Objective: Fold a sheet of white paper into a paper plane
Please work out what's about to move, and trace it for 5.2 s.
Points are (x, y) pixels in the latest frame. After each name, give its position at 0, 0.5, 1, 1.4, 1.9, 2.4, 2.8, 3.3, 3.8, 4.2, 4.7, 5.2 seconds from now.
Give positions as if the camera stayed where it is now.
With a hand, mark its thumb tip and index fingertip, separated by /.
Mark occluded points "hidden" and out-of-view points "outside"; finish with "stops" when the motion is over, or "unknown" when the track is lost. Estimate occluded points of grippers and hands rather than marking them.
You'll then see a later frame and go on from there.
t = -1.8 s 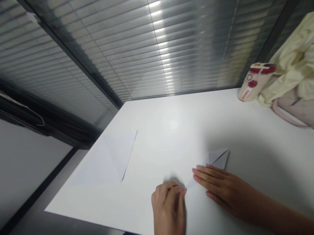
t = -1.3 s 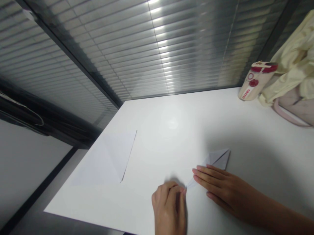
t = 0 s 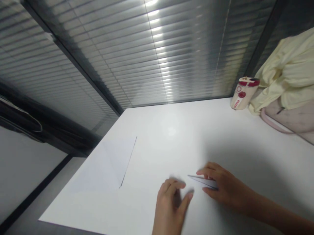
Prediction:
folded white paper: (210, 183) (208, 191) (199, 197) (190, 198) (184, 199) (185, 200) (184, 200) (185, 201) (185, 195) (185, 196) (187, 193) (190, 194)
left hand: (189, 193)/(186, 188) (202, 153)/(205, 152) (217, 173)/(222, 183) (212, 178)/(218, 185) (212, 183)/(218, 184) (212, 179)/(216, 183) (212, 180)/(217, 184) (214, 178)/(217, 186) (210, 171)/(214, 178) (210, 169)/(213, 177) (210, 166)/(212, 174) (212, 164)/(212, 179)
right hand: (209, 186)/(197, 179) (191, 173)/(194, 157) (213, 164)/(209, 166) (212, 172)/(212, 172) (214, 174)/(212, 179) (212, 173)/(213, 178) (212, 173)/(213, 178) (210, 172)/(212, 176) (205, 167)/(208, 170) (204, 164)/(207, 170) (203, 163)/(205, 168) (202, 161)/(207, 167)

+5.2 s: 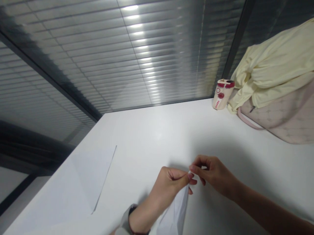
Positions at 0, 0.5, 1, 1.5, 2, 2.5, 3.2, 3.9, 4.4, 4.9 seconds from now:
folded white paper: (176, 210) (178, 209) (182, 204) (182, 196) (179, 176) (174, 185) (173, 185) (174, 184) (176, 180) (180, 152)
left hand: (197, 172)/(198, 188) (195, 171)/(199, 183) (196, 173)/(199, 183) (197, 179)/(198, 188) (186, 175)/(187, 184) (183, 182)/(188, 185) (181, 188)/(193, 181) (177, 191)/(194, 172) (179, 197)/(193, 162) (187, 161)/(185, 154)
right hand: (188, 169)/(193, 174) (188, 168)/(191, 173) (188, 162)/(192, 170) (190, 156)/(195, 162) (193, 154)/(193, 148) (188, 182)/(186, 180) (187, 170)/(185, 173) (193, 173)/(185, 174) (192, 169)/(190, 171) (190, 152)/(192, 153)

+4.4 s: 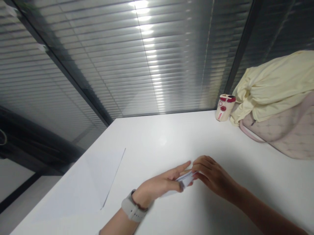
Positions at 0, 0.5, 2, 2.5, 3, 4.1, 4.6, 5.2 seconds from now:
folded white paper: (181, 181) (185, 157) (191, 160) (194, 163) (195, 166) (198, 157) (199, 156) (202, 154)
left hand: (183, 196)/(196, 166) (191, 164)/(189, 158) (190, 162)/(189, 164) (199, 169)/(193, 173) (202, 175)/(198, 181) (199, 173)/(200, 181) (199, 170)/(202, 180) (194, 171)/(194, 171)
right hand: (195, 173)/(194, 175) (194, 158)/(195, 159) (190, 165)/(191, 167) (191, 160)/(197, 169) (191, 163)/(195, 168) (192, 158)/(199, 164) (194, 155)/(200, 162) (192, 158)/(203, 169)

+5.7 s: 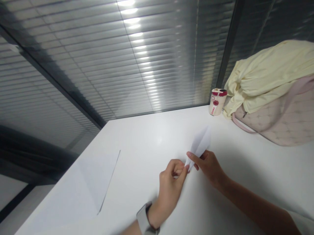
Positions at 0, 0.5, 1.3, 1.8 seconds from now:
left hand: (189, 166)/(185, 168) (189, 165)/(188, 170) (191, 164)/(188, 170) (192, 165)/(190, 173)
right hand: (187, 153)/(197, 166) (186, 159)/(185, 159) (186, 162)/(187, 161) (185, 162)/(187, 160)

